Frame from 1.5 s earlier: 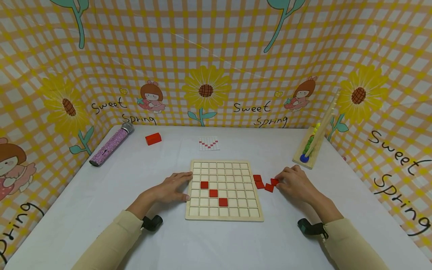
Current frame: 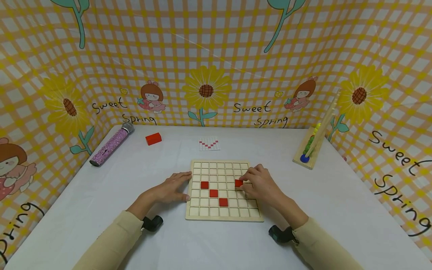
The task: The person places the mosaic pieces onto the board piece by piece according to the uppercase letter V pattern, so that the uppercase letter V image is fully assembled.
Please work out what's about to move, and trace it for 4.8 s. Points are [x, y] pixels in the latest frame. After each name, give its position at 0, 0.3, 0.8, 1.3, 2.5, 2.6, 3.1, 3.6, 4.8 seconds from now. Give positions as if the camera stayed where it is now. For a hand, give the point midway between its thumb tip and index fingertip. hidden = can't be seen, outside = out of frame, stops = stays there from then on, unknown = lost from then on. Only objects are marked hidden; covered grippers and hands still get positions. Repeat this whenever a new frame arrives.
red square mosaic tile: [239, 183] [231, 181] [219, 179] [208, 176] [197, 176] stops
right hand: [252, 182] [244, 182] [232, 179] [221, 177] [211, 176] [211, 176] [210, 177] [209, 177] [229, 174]

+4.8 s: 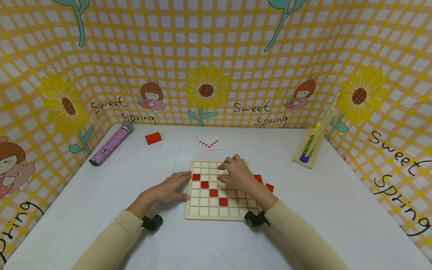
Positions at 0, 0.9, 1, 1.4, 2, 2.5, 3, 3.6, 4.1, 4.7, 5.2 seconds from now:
red square mosaic tile: [270, 187] [270, 187] [270, 187] [270, 187] [270, 187] [269, 186] [269, 186] [265, 185] [257, 186] [243, 191] [235, 193]
right hand: [229, 173] [257, 178] [260, 178] [268, 181] [276, 185] [280, 187] [282, 187] [278, 186] [269, 187] [255, 191] [248, 191]

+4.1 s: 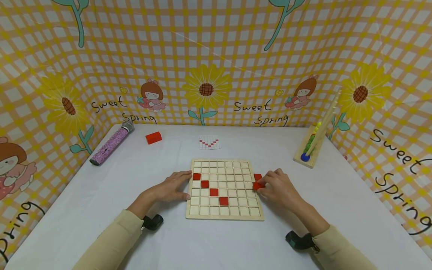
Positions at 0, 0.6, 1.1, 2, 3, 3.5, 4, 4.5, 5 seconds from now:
red square mosaic tile: [257, 185] [243, 190] [236, 192] [232, 192] stops
right hand: [269, 186] [256, 190] [249, 190] [245, 192] [250, 189] [263, 184] [271, 183] stops

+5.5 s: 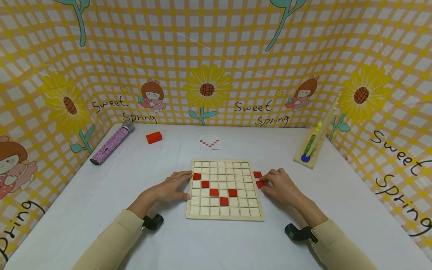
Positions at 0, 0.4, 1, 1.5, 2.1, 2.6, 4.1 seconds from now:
red square mosaic tile: [260, 184] [261, 184] [260, 184] [255, 183] [246, 183] [242, 184] [240, 185]
right hand: [272, 183] [274, 184] [273, 183] [267, 184] [258, 183] [255, 183] [255, 182]

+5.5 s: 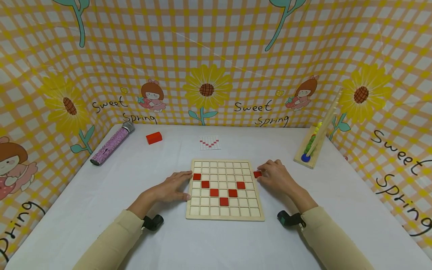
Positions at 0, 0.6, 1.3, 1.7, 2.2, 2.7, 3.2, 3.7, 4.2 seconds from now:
red square mosaic tile: [257, 174] [258, 175] [258, 174] [258, 175] [256, 174] [252, 176] [249, 177] [247, 178] hidden
right hand: [269, 173] [270, 174] [271, 174] [271, 174] [269, 174] [264, 175] [261, 177] [260, 177] unknown

